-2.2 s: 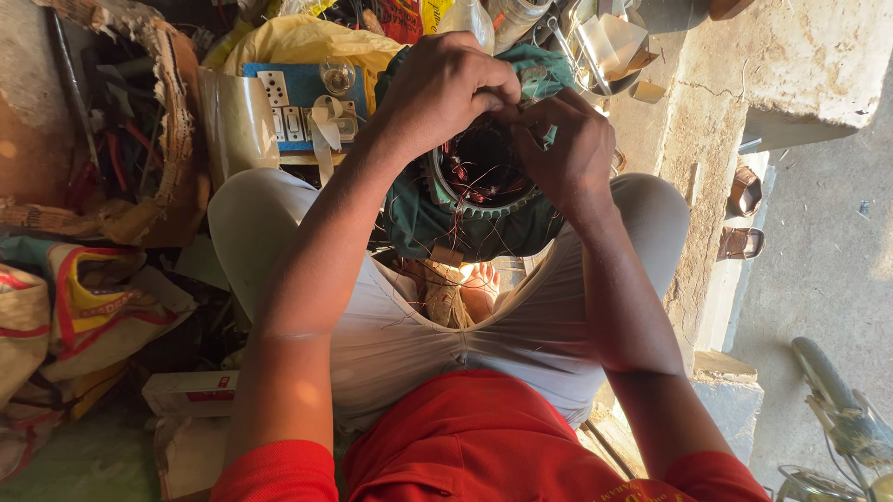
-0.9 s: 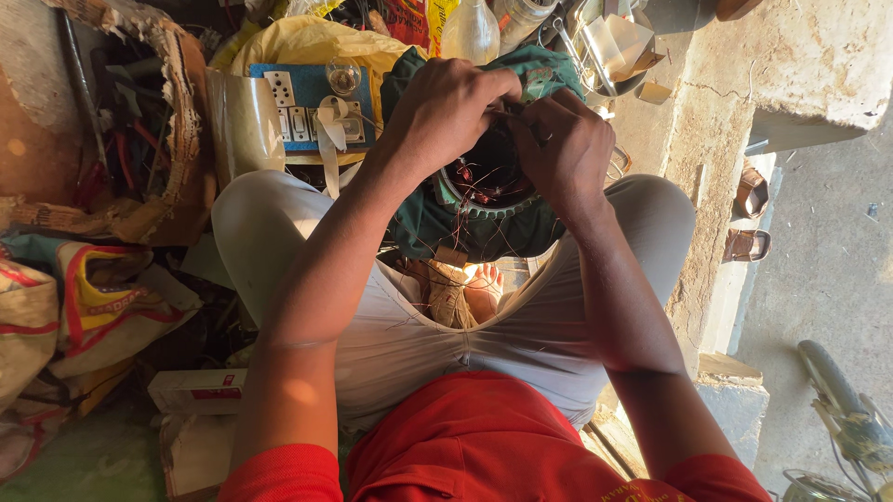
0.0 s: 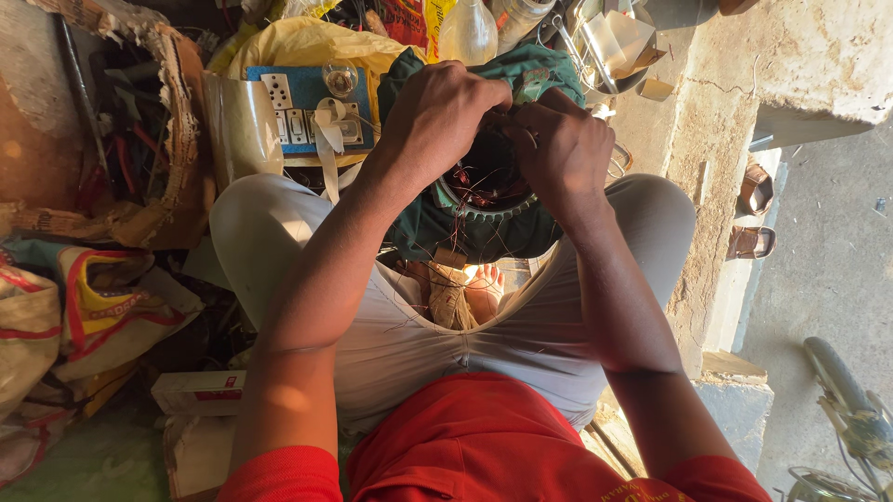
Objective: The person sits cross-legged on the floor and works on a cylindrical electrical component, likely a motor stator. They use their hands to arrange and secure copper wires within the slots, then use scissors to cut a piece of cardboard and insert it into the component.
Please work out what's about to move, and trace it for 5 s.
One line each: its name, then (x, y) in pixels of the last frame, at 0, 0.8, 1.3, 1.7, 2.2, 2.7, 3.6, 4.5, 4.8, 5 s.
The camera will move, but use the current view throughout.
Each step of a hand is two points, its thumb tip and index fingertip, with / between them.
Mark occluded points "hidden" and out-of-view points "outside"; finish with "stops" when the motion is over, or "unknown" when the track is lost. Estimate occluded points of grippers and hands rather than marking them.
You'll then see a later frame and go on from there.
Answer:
left hand: (479, 102)/(499, 97) (478, 106)/(495, 100) (480, 104)/(491, 92) (479, 104)/(481, 89) (458, 108)/(465, 102) (448, 106)/(448, 119) (470, 126)/(466, 116) (457, 118)/(465, 112) (456, 129)/(454, 119) (456, 127)/(453, 125)
right hand: (509, 131)/(514, 121) (504, 125)/(515, 126) (504, 122)/(506, 115) (499, 118)/(508, 115) (495, 121)/(500, 117) (495, 117)/(497, 113) (497, 126)/(503, 118) (496, 122)/(493, 118) stops

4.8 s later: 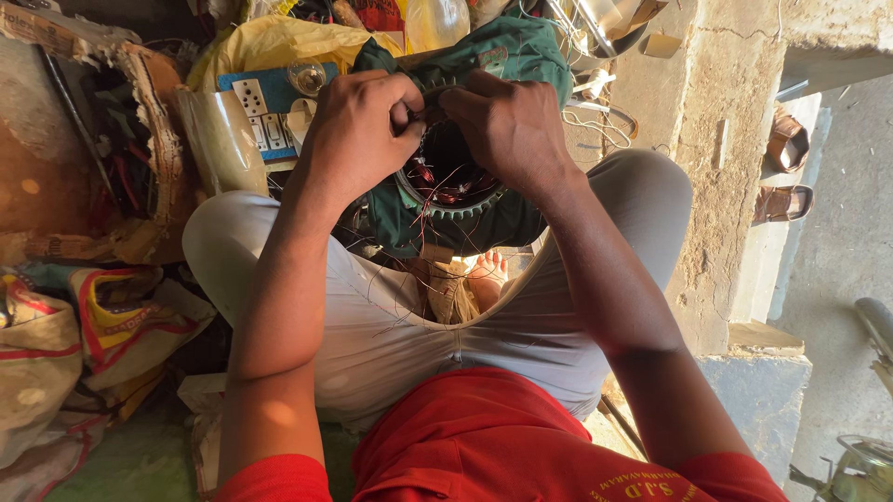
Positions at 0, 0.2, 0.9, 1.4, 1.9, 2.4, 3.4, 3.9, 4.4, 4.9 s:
left hand: (418, 123)/(413, 113) (417, 121)/(413, 119) (468, 105)/(472, 104) (448, 112)/(447, 55) (438, 126)/(438, 58) (472, 143)/(470, 131) (445, 123)/(444, 98) (425, 127)/(419, 118) (411, 133)/(415, 109) (414, 172)/(406, 144)
right hand: (455, 112)/(452, 106) (460, 111)/(455, 109) (495, 131)/(500, 125) (485, 147)/(513, 86) (489, 139)/(508, 97) (488, 139)/(511, 93) (483, 146)/(490, 121) (480, 144)/(485, 117) (464, 171)/(465, 136) (453, 237)/(448, 227)

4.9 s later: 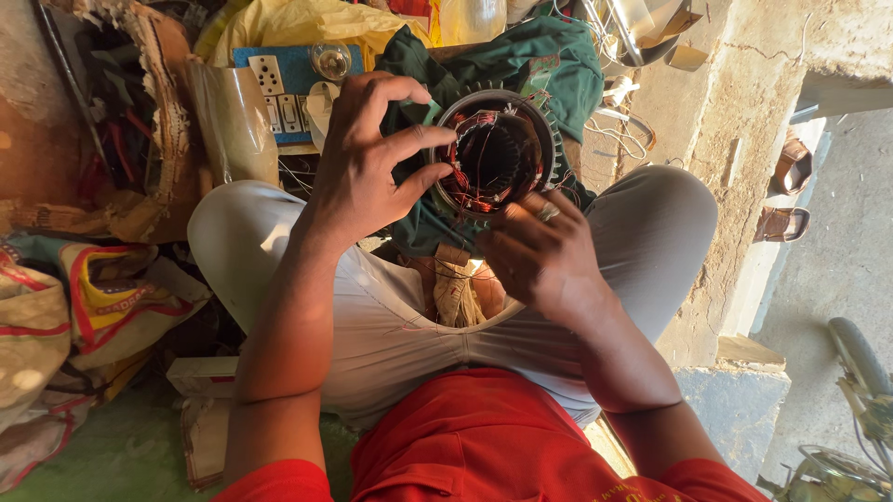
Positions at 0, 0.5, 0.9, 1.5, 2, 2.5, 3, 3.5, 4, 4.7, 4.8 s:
left hand: (448, 173)/(444, 145) (444, 148)/(430, 152) (439, 148)/(436, 136) (440, 148)/(434, 141) (443, 212)/(440, 180) (479, 218)/(471, 174) (476, 221)/(474, 186) (477, 222)/(472, 181) (475, 219)/(469, 185) (454, 142)/(438, 155) (457, 143)/(442, 154)
right hand: (482, 244)/(479, 234) (495, 305)/(478, 251) (454, 268)/(470, 182) (445, 267)/(466, 197) (495, 192)/(499, 168) (476, 134)/(449, 132) (474, 114)/(467, 119) (485, 112)/(473, 118) (469, 136)/(454, 139) (508, 121)/(513, 114) (503, 117)/(510, 112)

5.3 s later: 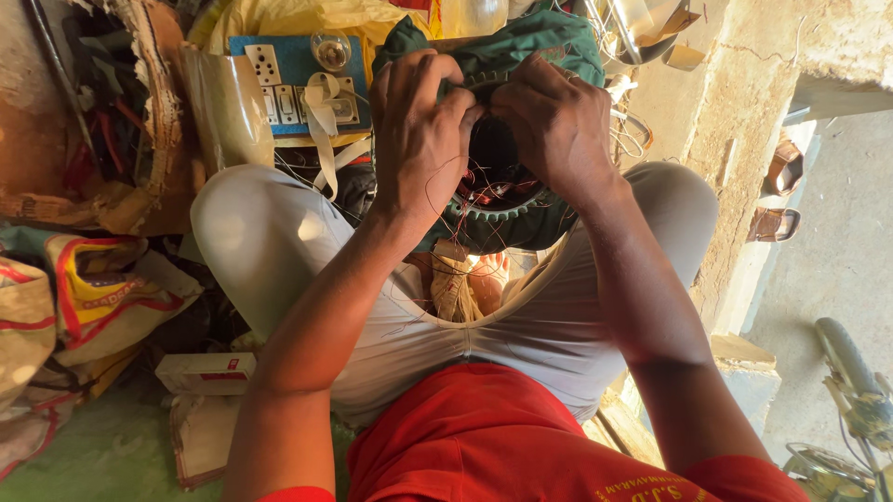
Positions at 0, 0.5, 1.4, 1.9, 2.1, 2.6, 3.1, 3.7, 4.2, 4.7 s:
thin copper wire strand: hidden hidden hidden hidden hidden (481, 112) (484, 104) (507, 119) (496, 114) (584, 82)
left hand: (478, 111)/(469, 106) (451, 132)/(455, 92) (461, 166)/(450, 156) (463, 167)/(452, 157) (465, 152)/(462, 106) (471, 119)/(466, 115) (476, 118)/(471, 111) (479, 119)/(485, 117) (473, 113)/(462, 125) (471, 173)/(444, 164)
right hand: (496, 109)/(502, 101) (488, 116)/(499, 97) (471, 129)/(500, 93) (470, 133)/(497, 90) (473, 129)/(505, 82) (496, 111)/(505, 101) (503, 105)/(512, 93) (513, 142)/(514, 127) (504, 128)/(503, 111) (589, 93)/(596, 84)

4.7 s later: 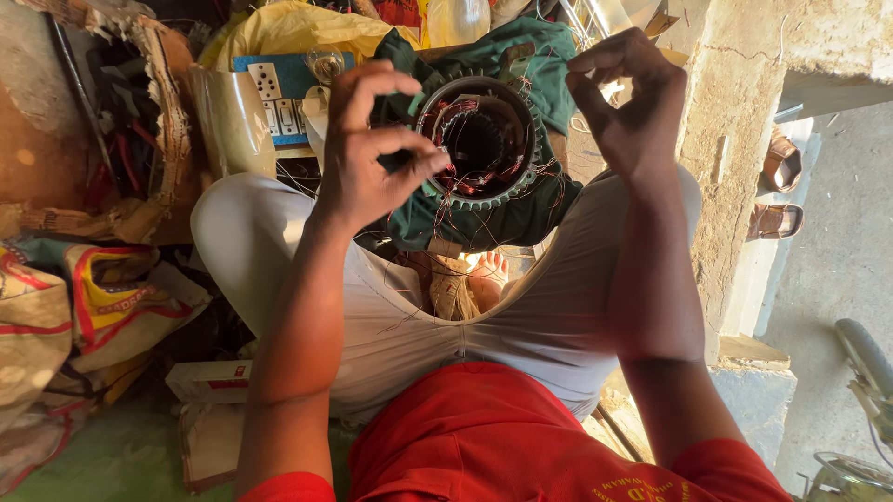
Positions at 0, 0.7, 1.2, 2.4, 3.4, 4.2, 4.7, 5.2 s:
brown cardboard piece: (445, 247) (445, 247) (445, 247) (445, 247) (445, 247) (426, 271) (409, 279) (349, 245)
thin copper wire strand: (558, 70) (518, 188) (587, 148) (683, 97) (701, 86) (810, 203) stops
left hand: (454, 159)/(428, 152) (526, 352)/(500, 350) (469, 219)/(459, 151) (444, 192)/(427, 147) (336, 129)/(337, 140) (420, 274)/(409, 260) (384, 269)/(307, 274) (362, 247)/(250, 208)
right hand: (564, 80)/(569, 70) (511, 218)/(511, 187) (579, 150)/(594, 145) (797, 60)/(753, 61) (790, 87)/(834, 76) (706, 233)/(754, 233) (440, 325)/(445, 289) (766, 261)/(779, 259)

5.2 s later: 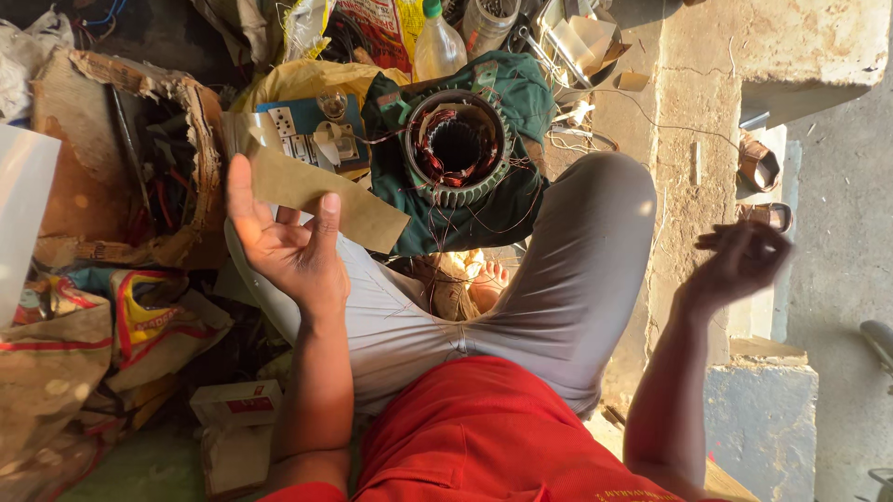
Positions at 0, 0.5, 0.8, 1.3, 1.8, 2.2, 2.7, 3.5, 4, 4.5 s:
brown cardboard piece: (324, 195) (275, 182) (315, 217) (347, 224) (329, 189) (360, 187) (381, 199) (401, 212) (426, 226) (442, 253)
large metal scissors: hidden hidden hidden hidden (613, 332) (466, 290) (465, 287) (470, 276) (473, 271) (480, 260)
left hand: (335, 199)/(246, 165) (293, 200)/(243, 187) (299, 204)/(291, 188) (341, 204)/(314, 207) (416, 239)/(269, 155) (430, 248)/(314, 143) (432, 255)/(329, 155) (447, 266)/(355, 170) (465, 281)/(388, 178) (474, 310)/(411, 206)
right hand: (718, 230)/(728, 226) (591, 281)/(598, 275) (587, 284)/(598, 277) (602, 277)/(609, 266) (592, 380)/(582, 292) (476, 376)/(461, 307) (471, 372)/(459, 304) (473, 361)/(462, 302) (479, 351)/(464, 301) (484, 352)/(464, 295)

